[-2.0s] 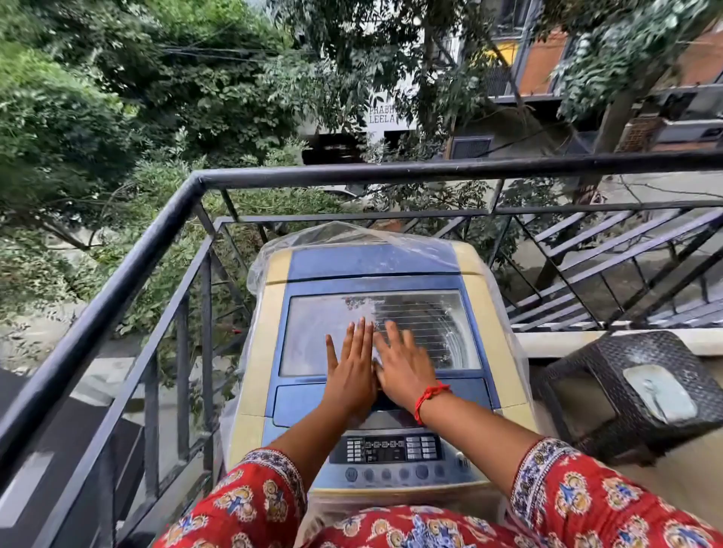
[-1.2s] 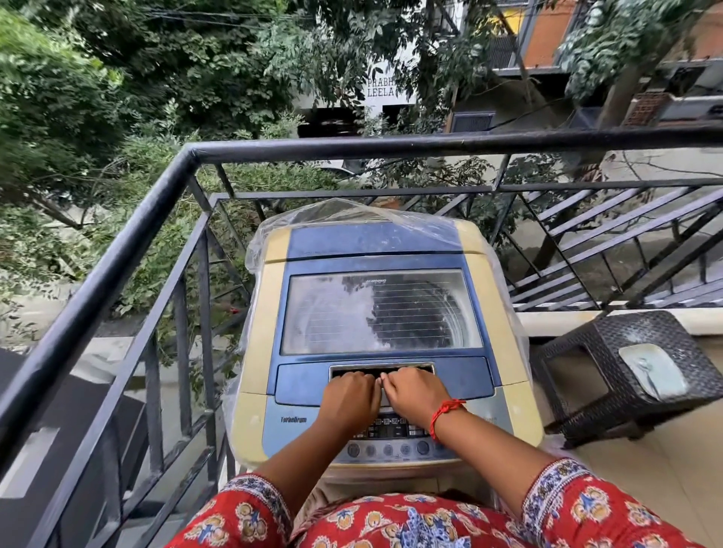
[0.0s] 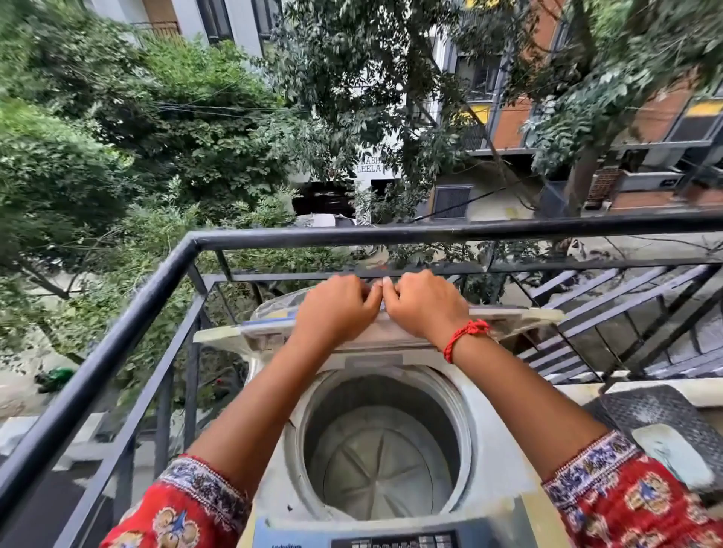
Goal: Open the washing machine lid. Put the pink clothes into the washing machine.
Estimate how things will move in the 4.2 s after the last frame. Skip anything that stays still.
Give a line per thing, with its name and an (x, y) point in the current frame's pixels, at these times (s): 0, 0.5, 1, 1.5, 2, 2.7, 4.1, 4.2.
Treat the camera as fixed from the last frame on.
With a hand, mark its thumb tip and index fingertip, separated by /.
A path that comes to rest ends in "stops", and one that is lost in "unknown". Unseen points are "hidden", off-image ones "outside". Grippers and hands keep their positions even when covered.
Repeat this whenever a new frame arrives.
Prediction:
washing machine lid: (378, 330) (373, 289) (372, 277) (371, 285) (364, 295) stops
left hand: (384, 278)/(358, 308) (370, 201)/(354, 225) (365, 189)/(348, 214) (370, 195)/(359, 219) (369, 219)/(368, 204) (415, 325)/(409, 288) (519, 503)/(519, 453) (548, 518)/(549, 469)
right hand: (384, 276)/(400, 298) (379, 211)/(389, 225) (376, 189)/(388, 214) (375, 197)/(383, 215) (376, 217)/(376, 218) (421, 312)/(419, 303) (526, 497)/(520, 469) (560, 518)/(554, 486)

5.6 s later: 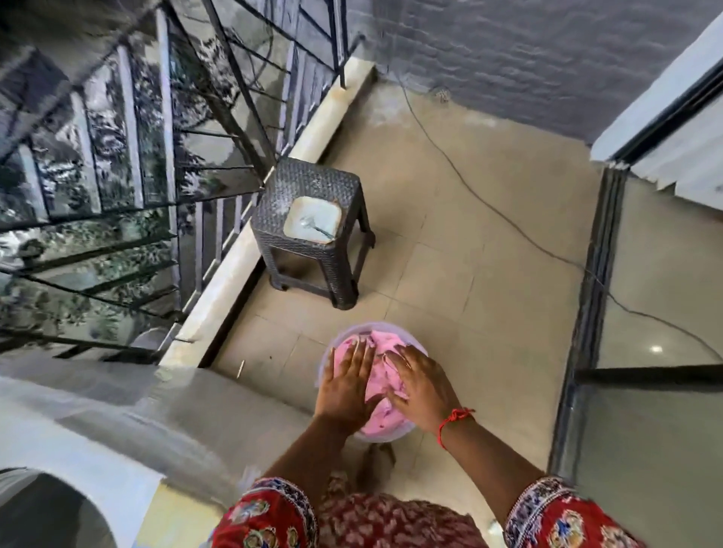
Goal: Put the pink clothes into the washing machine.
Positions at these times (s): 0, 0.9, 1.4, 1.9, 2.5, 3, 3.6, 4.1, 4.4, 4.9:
pink clothes: (378, 382) (378, 382) (374, 379) (377, 380) (372, 368) (191, 408) outside outside outside outside
left hand: (385, 398)/(365, 363) (367, 405)/(360, 354) (366, 393)/(366, 353) (370, 374)/(371, 354) (349, 371)/(353, 332) (51, 526)/(10, 451) outside outside outside outside
right hand: (386, 393)/(389, 360) (356, 405)/(369, 354) (364, 392)/(366, 362) (371, 377)/(369, 361) (361, 371)/(351, 341) (83, 493)/(1, 444) unknown

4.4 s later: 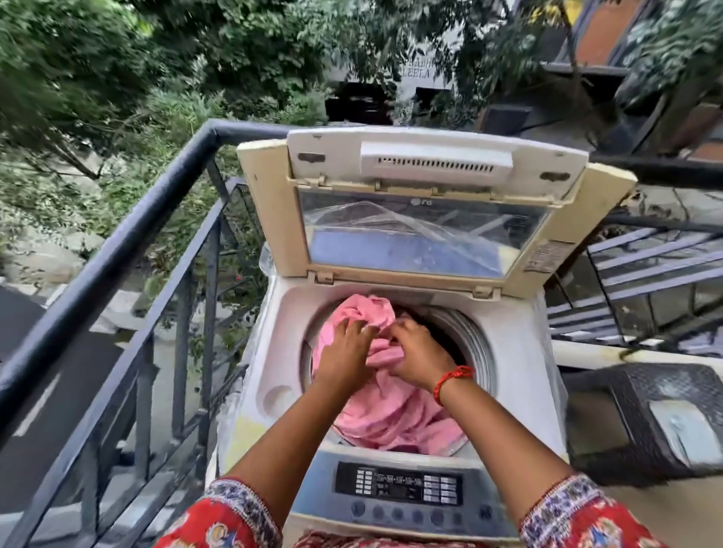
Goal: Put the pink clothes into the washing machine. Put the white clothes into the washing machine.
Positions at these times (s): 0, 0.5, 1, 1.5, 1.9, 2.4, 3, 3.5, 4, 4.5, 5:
pink clothes: (384, 379) (407, 400) stops
white clothes: outside outside outside outside outside outside outside outside outside (692, 503) (502, 340)
left hand: (381, 368)/(375, 330) (394, 368)/(399, 334) (533, 471)/(554, 436) outside outside outside/(595, 542) (511, 547)/(547, 531) outside/(563, 539) outside outside (533, 387)/(538, 337)
right hand: (386, 370)/(385, 337) (405, 372)/(405, 342) (526, 469)/(551, 440) outside outside outside (501, 538)/(535, 531) outside/(572, 540) outside outside (563, 390)/(543, 322)

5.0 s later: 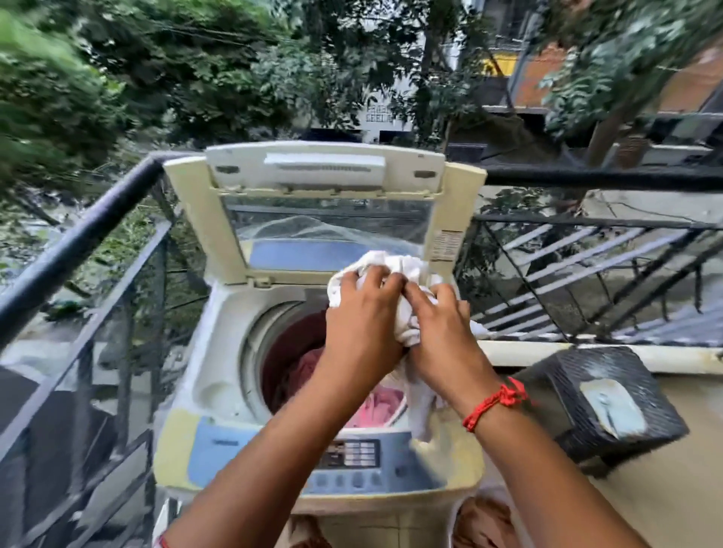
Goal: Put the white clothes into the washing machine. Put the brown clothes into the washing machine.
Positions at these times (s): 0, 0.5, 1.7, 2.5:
white clothes: (395, 307) (319, 303) (345, 391) (345, 391)
left hand: (401, 329)/(400, 288) (309, 309)/(303, 277) (326, 328)/(320, 297) (507, 472)/(527, 424)
right hand: (421, 328)/(400, 274) (312, 301)/(302, 268) (339, 333)/(340, 296) (516, 482)/(548, 438)

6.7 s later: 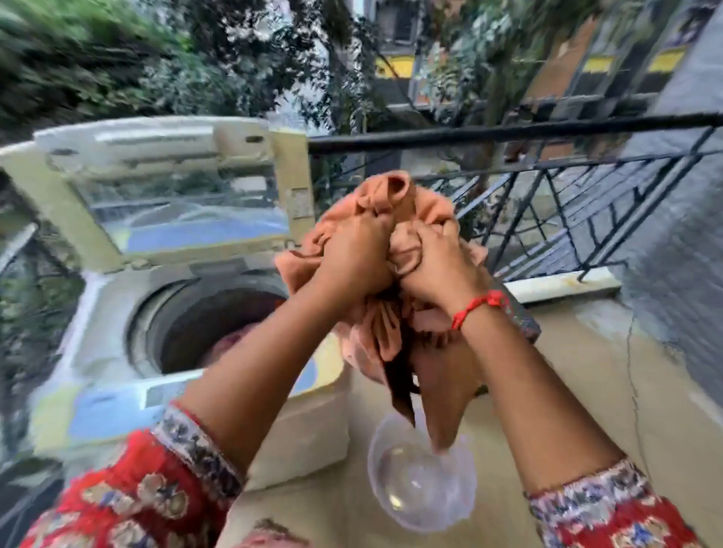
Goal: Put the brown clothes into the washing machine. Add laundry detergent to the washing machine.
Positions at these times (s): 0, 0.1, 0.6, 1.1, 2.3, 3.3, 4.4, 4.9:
brown clothes: (393, 288) (347, 276) (119, 188) (192, 266) (223, 334) (217, 324) stops
grey detergent drawer: hidden hidden hidden hidden (212, 265) (212, 265) (219, 278) (219, 279)
left hand: (401, 261)/(389, 242) (352, 241)/(346, 223) (111, 153)/(106, 137) (191, 254)/(180, 238) (212, 335)/(206, 296) (204, 287)/(207, 291) (208, 297)/(215, 292) (215, 311)/(225, 310)
right hand: (395, 271)/(402, 229) (343, 251)/(353, 212) (118, 164)/(132, 122) (182, 260)/(197, 233) (216, 325)/(213, 289) (211, 292)/(222, 286) (238, 290)/(230, 286) (241, 287)/(236, 288)

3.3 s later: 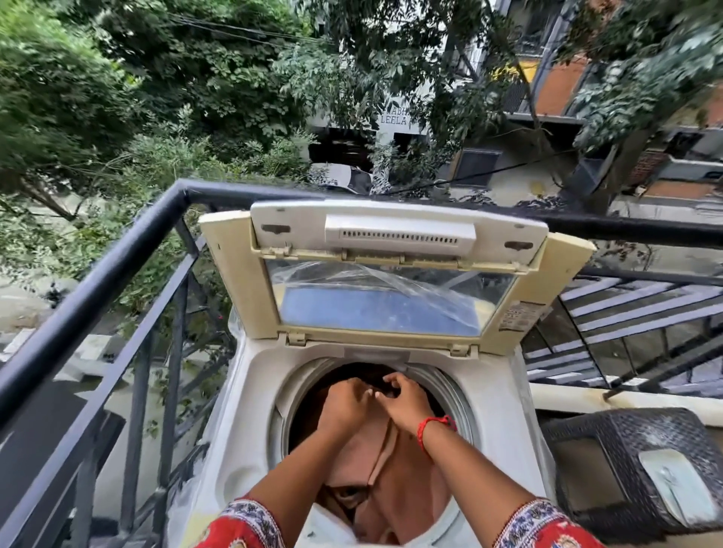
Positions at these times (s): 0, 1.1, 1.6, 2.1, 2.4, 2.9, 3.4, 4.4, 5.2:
square detergent dish: (678, 486) (678, 486) (678, 486) (678, 486) (678, 486) (678, 486) (680, 483) (634, 403) (402, 391)
metal spoon: (672, 490) (672, 490) (672, 490) (672, 490) (672, 490) (672, 490) (675, 492) (665, 426) (436, 433)
left hand: (369, 392)/(369, 395) (360, 390)/(370, 386) (365, 410)/(375, 409) (590, 452)/(573, 457) (678, 502)/(655, 495) (666, 468)/(655, 468) (654, 458)/(637, 450) (591, 386)/(597, 398) (355, 384)/(368, 398)
right hand: (374, 397)/(383, 385) (395, 389)/(389, 384) (404, 391)/(398, 391) (574, 458)/(587, 448) outside (705, 542)/(707, 540) (678, 512)/(691, 508) (682, 479)/(682, 456) (462, 468)/(453, 474)

